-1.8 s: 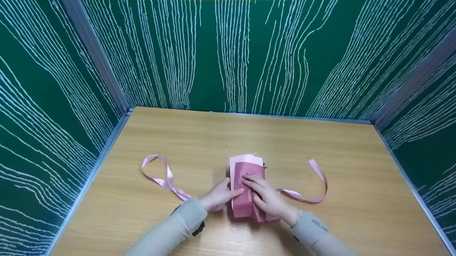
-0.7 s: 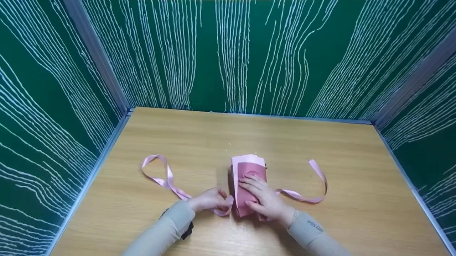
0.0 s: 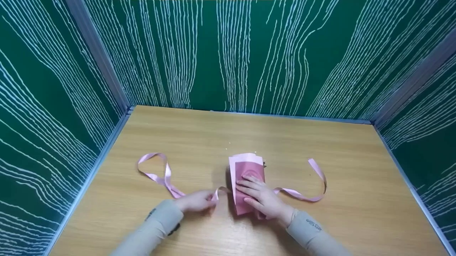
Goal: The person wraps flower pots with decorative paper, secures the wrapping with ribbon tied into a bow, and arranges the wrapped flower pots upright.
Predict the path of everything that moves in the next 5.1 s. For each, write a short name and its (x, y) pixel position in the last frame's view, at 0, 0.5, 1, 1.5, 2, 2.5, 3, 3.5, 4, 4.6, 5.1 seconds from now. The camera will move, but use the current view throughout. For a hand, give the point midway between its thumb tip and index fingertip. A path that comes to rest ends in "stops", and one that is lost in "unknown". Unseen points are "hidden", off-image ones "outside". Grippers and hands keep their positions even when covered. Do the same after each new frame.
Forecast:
pink satin ribbon: (217, 193) (212, 190) (215, 189) (215, 192) (218, 189) (231, 174) (230, 182) (256, 167) (249, 167) stops
left hand: (227, 202) (198, 185) (174, 173) (175, 176) (211, 154) (260, 150) (273, 151) (286, 149) (272, 147) (254, 153) (247, 174)

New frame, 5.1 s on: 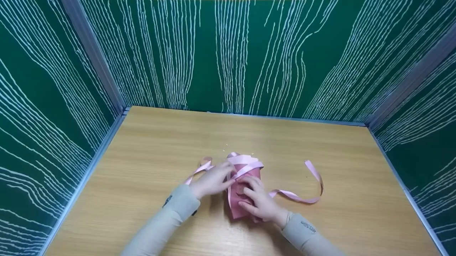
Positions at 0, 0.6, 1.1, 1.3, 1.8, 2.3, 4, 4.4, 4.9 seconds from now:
left hand: (245, 176) (251, 193) (258, 195) stops
right hand: (247, 198) (253, 194) (262, 191) (268, 181) (269, 165) (270, 167) (325, 161) (303, 175) (286, 193)

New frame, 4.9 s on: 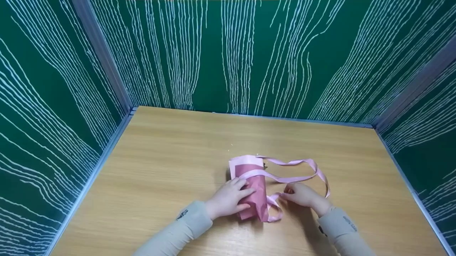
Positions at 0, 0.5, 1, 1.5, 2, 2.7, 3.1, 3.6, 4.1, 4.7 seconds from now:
right hand: (291, 194) (288, 201) (301, 203) (322, 206) (361, 187) (350, 137) (312, 124) (257, 134) (235, 150) (233, 156)

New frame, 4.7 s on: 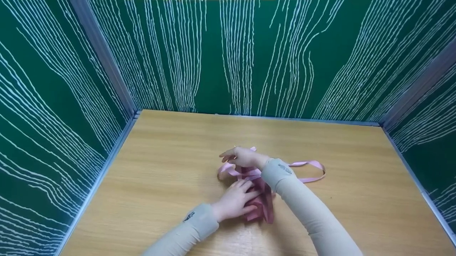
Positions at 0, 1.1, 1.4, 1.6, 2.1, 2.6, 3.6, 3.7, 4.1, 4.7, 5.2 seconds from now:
right hand: (235, 158) (273, 159) (275, 180) (272, 193) (285, 174) (287, 173) (278, 196) (277, 196) (275, 196) (275, 186) (282, 180)

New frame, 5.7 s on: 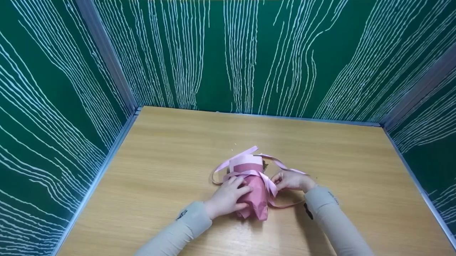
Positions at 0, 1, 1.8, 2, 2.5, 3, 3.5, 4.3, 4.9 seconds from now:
left hand: (260, 195) (261, 195) (260, 194) (260, 194) (259, 195) (242, 172) (232, 177) (220, 179) (216, 180)
right hand: (280, 190) (276, 198) (281, 180) (284, 178) (287, 174) (281, 178) (281, 178) (303, 165) (316, 165)

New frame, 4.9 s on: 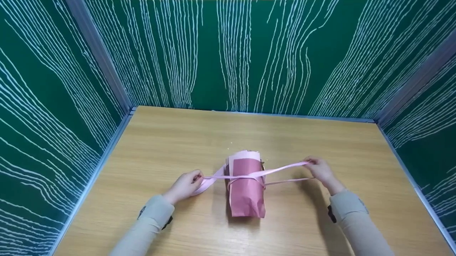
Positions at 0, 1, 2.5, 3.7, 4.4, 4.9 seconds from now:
pink satin ribbon: (248, 176) (248, 176) (245, 184) (246, 186) stops
left hand: (212, 179) (213, 179) (237, 183) (231, 186) (238, 190) (241, 181)
right hand: (311, 162) (339, 163) (271, 186) (283, 186) stops

